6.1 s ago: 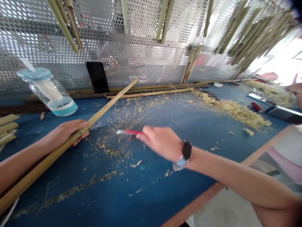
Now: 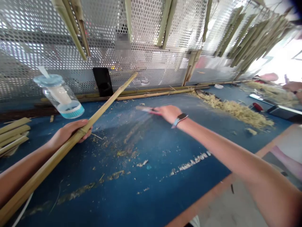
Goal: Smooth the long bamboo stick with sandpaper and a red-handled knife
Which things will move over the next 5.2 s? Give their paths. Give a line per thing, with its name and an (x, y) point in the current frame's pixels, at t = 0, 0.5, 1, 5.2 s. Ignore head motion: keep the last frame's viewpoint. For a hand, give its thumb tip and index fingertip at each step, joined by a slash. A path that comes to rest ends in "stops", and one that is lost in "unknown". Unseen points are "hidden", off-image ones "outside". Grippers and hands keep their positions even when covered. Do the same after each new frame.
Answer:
long bamboo stick: (83, 132) (84, 131) hidden (94, 146)
red-handled utility knife: (150, 110) (164, 106) (180, 101) (196, 110)

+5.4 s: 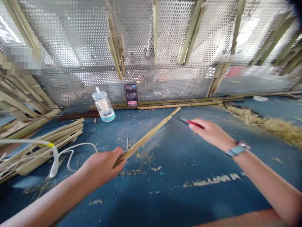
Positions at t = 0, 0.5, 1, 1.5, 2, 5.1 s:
long bamboo stick: (127, 154) (146, 154) (151, 151) (150, 151) hidden hidden
red-handled utility knife: (193, 124) (179, 131) (175, 144) (178, 132) (176, 129) (186, 125)
left hand: (124, 160)/(120, 160) (139, 162)/(141, 157) (141, 166)/(144, 158) (140, 167)/(145, 160) unknown
right hand: (189, 126)/(189, 129) (177, 130)/(187, 139) (175, 137)/(187, 143) (175, 132)/(187, 139) (174, 131)/(183, 132) (180, 130)/(192, 136)

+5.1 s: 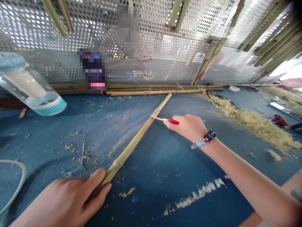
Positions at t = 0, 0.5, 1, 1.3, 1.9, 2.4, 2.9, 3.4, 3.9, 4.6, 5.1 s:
red-handled utility knife: (169, 120) (156, 144) (171, 118) (163, 126) (162, 130) (157, 139) (167, 122) (157, 137) (167, 119) (172, 115) (181, 115)
right hand: (162, 128)/(175, 134) (155, 139)/(171, 142) (163, 125)/(176, 132) (159, 130)/(173, 136) (159, 132)/(174, 137) (157, 135)/(171, 138) (160, 129)/(174, 136) (156, 135)/(170, 139) (161, 126)/(174, 133) (168, 117)/(180, 127) (175, 114)/(187, 123)

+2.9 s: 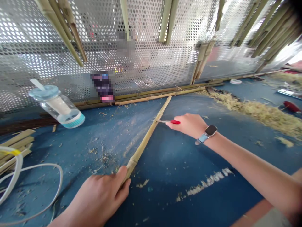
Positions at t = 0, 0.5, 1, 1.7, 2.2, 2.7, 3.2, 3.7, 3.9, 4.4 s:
long bamboo stick: (132, 163) (132, 164) (132, 164) (132, 163) (132, 163) (122, 161) (120, 161) (120, 163) (120, 162) (123, 160)
red-handled utility knife: (170, 122) (163, 136) (171, 119) (175, 115) (183, 114) (183, 114) (166, 123) (143, 158) (141, 160) (142, 164)
left hand: (122, 180)/(120, 178) (122, 180)/(121, 180) (123, 178)/(123, 178) (123, 178)/(123, 178) (126, 176)/(121, 178) (117, 166)/(118, 177) (119, 158)/(122, 170) (125, 162)/(121, 168) (131, 162)/(124, 164) (134, 163)/(122, 169)
right hand: (165, 128)/(179, 134) (162, 134)/(176, 137) (166, 126)/(179, 131) (171, 117)/(184, 125) (177, 114)/(190, 121) (178, 115)/(187, 121) (162, 127)/(171, 129) (141, 163)/(151, 162) (141, 167)/(150, 163) (140, 171)/(150, 164)

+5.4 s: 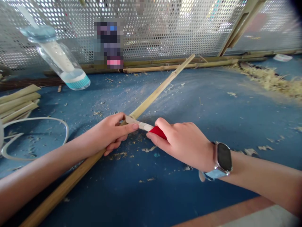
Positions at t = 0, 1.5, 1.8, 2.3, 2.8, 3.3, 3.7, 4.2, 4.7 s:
left hand: (140, 125)/(130, 128) (142, 126)/(127, 133) (141, 126)/(129, 133) (141, 125)/(127, 133) (141, 126)/(130, 134) (141, 126)/(127, 135) (140, 126)/(126, 136) (139, 121)/(126, 137) (132, 131)/(126, 136)
right hand: (147, 135)/(159, 131) (146, 136)/(160, 134) (147, 135)/(160, 133) (147, 135)/(162, 134) (147, 136)/(163, 134) (148, 136)/(164, 137) (147, 135)/(163, 136) (150, 128)/(165, 132) (148, 135)/(165, 136)

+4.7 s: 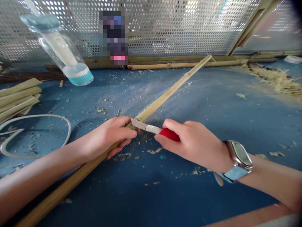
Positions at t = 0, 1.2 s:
red-handled utility knife: (159, 131) (164, 115)
left hand: (138, 131)/(131, 136) (142, 125)/(127, 141)
right hand: (154, 136)/(172, 137) (159, 120)/(176, 126)

